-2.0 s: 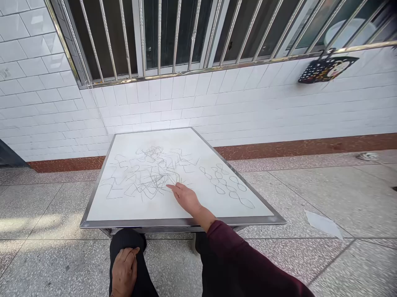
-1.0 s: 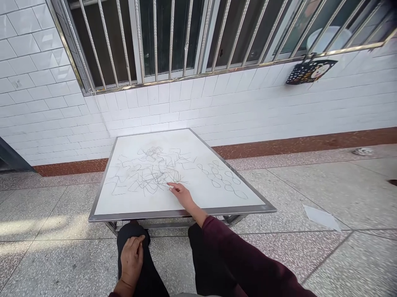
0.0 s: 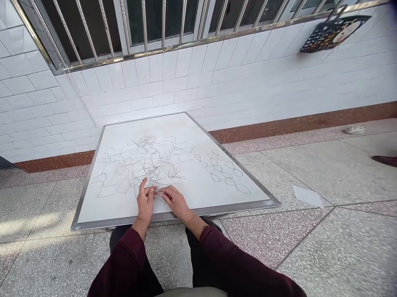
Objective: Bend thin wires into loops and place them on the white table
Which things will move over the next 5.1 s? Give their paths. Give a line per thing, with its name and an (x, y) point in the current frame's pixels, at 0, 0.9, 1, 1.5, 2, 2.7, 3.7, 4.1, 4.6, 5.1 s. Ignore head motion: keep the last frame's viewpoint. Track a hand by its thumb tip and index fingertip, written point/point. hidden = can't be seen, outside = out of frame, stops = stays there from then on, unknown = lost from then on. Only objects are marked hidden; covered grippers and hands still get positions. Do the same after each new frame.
thin metal wire: (157, 192) (161, 183) (162, 183) (176, 191) (181, 230) (178, 267) (184, 284) outside (180, 292) outside
left hand: (152, 187)/(146, 178) (145, 185)/(139, 178) (145, 186)/(141, 178) (145, 186)/(145, 178) (177, 234)/(179, 216) (171, 280)/(161, 226) outside/(145, 231) outside/(135, 260) (169, 283)/(177, 290) (168, 279)/outside
right hand: (161, 192)/(157, 190) (170, 181)/(170, 184) (172, 181)/(171, 185) (184, 193)/(185, 197) (189, 230)/(190, 237) (192, 269)/(180, 265) (191, 281)/(187, 283) (180, 296)/outside outside (190, 294)/outside

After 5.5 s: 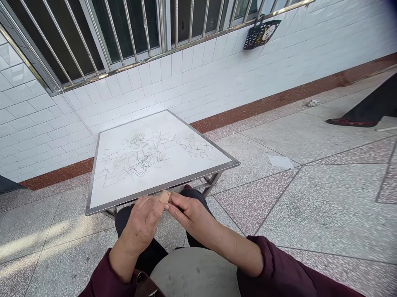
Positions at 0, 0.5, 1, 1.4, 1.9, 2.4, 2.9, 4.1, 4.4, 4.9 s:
thin metal wire: (166, 206) (165, 202) (165, 198) (168, 203) (166, 200) (165, 202) (165, 202) (164, 207) (166, 215) (166, 214)
left hand: (160, 207)/(167, 195) (163, 207)/(169, 196) (156, 201)/(137, 183) (165, 203)/(149, 183) (165, 200)/(150, 182) (165, 201)/(153, 183) (162, 202)/(149, 186) (161, 203)/(149, 187) (164, 208)/(154, 188) (166, 207)/(155, 189)
right hand: (165, 203)/(164, 210) (166, 199)/(166, 205) (171, 195)/(171, 200) (169, 196)/(171, 202) (167, 195)/(169, 203) (168, 198)/(163, 200) (168, 198)/(165, 201) (167, 198)/(158, 194) (165, 202)/(158, 202) (162, 199)/(160, 205)

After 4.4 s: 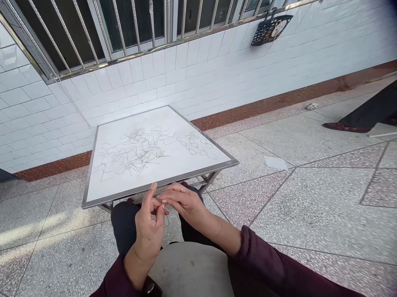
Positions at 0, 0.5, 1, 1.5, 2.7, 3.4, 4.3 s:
thin metal wire: (165, 211) (165, 210) (164, 208) (161, 199) (149, 210) (153, 209) (168, 209)
left hand: (162, 204)/(153, 184) (165, 203)/(154, 185) (162, 203)/(151, 185) (152, 196)/(141, 184) (138, 203)/(130, 190) (146, 204)/(135, 186) (166, 209)/(153, 187)
right hand: (165, 198)/(157, 198) (162, 195)/(159, 201) (165, 193)/(161, 196) (168, 189)/(164, 190) (157, 207)/(159, 205) (159, 213)/(154, 207) (163, 194)/(163, 198)

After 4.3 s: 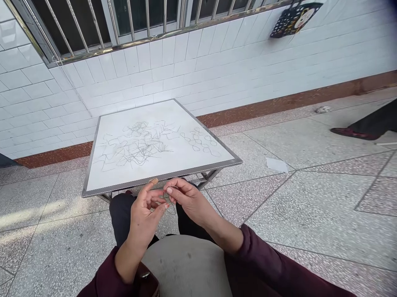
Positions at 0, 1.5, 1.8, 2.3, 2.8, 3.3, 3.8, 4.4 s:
thin metal wire: (170, 202) (173, 213) (172, 211) (166, 211) (167, 211) (165, 212) (162, 208) (160, 210)
left hand: (168, 202)/(156, 180) (172, 209)/(163, 188) (171, 209)/(162, 188) (164, 203)/(155, 187) (164, 203)/(155, 186) (164, 203)/(155, 186) (164, 203)/(149, 183) (159, 207)/(153, 183)
right hand: (166, 188)/(166, 191) (165, 196)/(164, 198) (165, 196)/(164, 199) (165, 193)/(160, 194) (166, 194)/(156, 191) (165, 196)/(155, 192) (164, 198)/(155, 192) (163, 200)/(160, 205)

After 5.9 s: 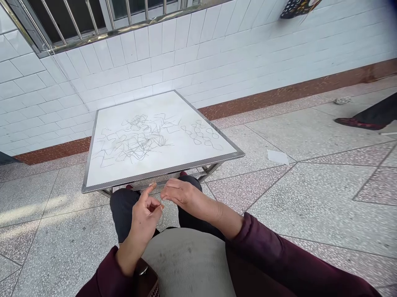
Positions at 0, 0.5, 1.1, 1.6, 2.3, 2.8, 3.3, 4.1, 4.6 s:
left hand: (163, 205)/(155, 185) (161, 203)/(153, 185) (161, 201)/(152, 184) (159, 198)/(150, 182) (157, 198)/(147, 182) (160, 202)/(153, 185) (164, 202)/(156, 186) stops
right hand: (163, 196)/(162, 200) (165, 192)/(160, 194) (166, 189)/(160, 190) (163, 191)/(159, 192) (159, 193)/(155, 189) (158, 196)/(157, 196) (157, 197)/(155, 196) (159, 202)/(160, 205) (158, 198)/(154, 197)

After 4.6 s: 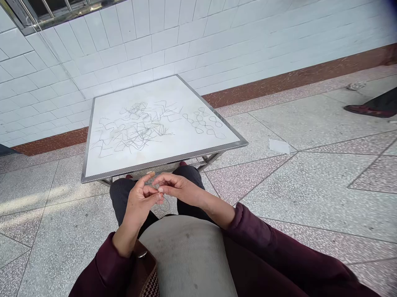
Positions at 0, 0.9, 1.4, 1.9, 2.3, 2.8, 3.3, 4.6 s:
thin metal wire: (162, 200) (152, 191) (152, 191) (153, 190) (154, 191) (162, 192) (171, 206) (178, 197)
left hand: (164, 192)/(154, 174) (148, 180)/(137, 169) (148, 181)/(140, 171) (145, 179)/(134, 170) (149, 180)/(141, 171) (163, 188)/(150, 171) (171, 202)/(159, 181) (174, 193)/(162, 175)
right hand: (158, 187)/(154, 186) (154, 194)/(153, 187) (157, 192)/(153, 182) (159, 191)/(155, 189) (158, 191)/(159, 194) (163, 186)/(160, 187) (169, 194)/(165, 196) (175, 185)/(176, 188)

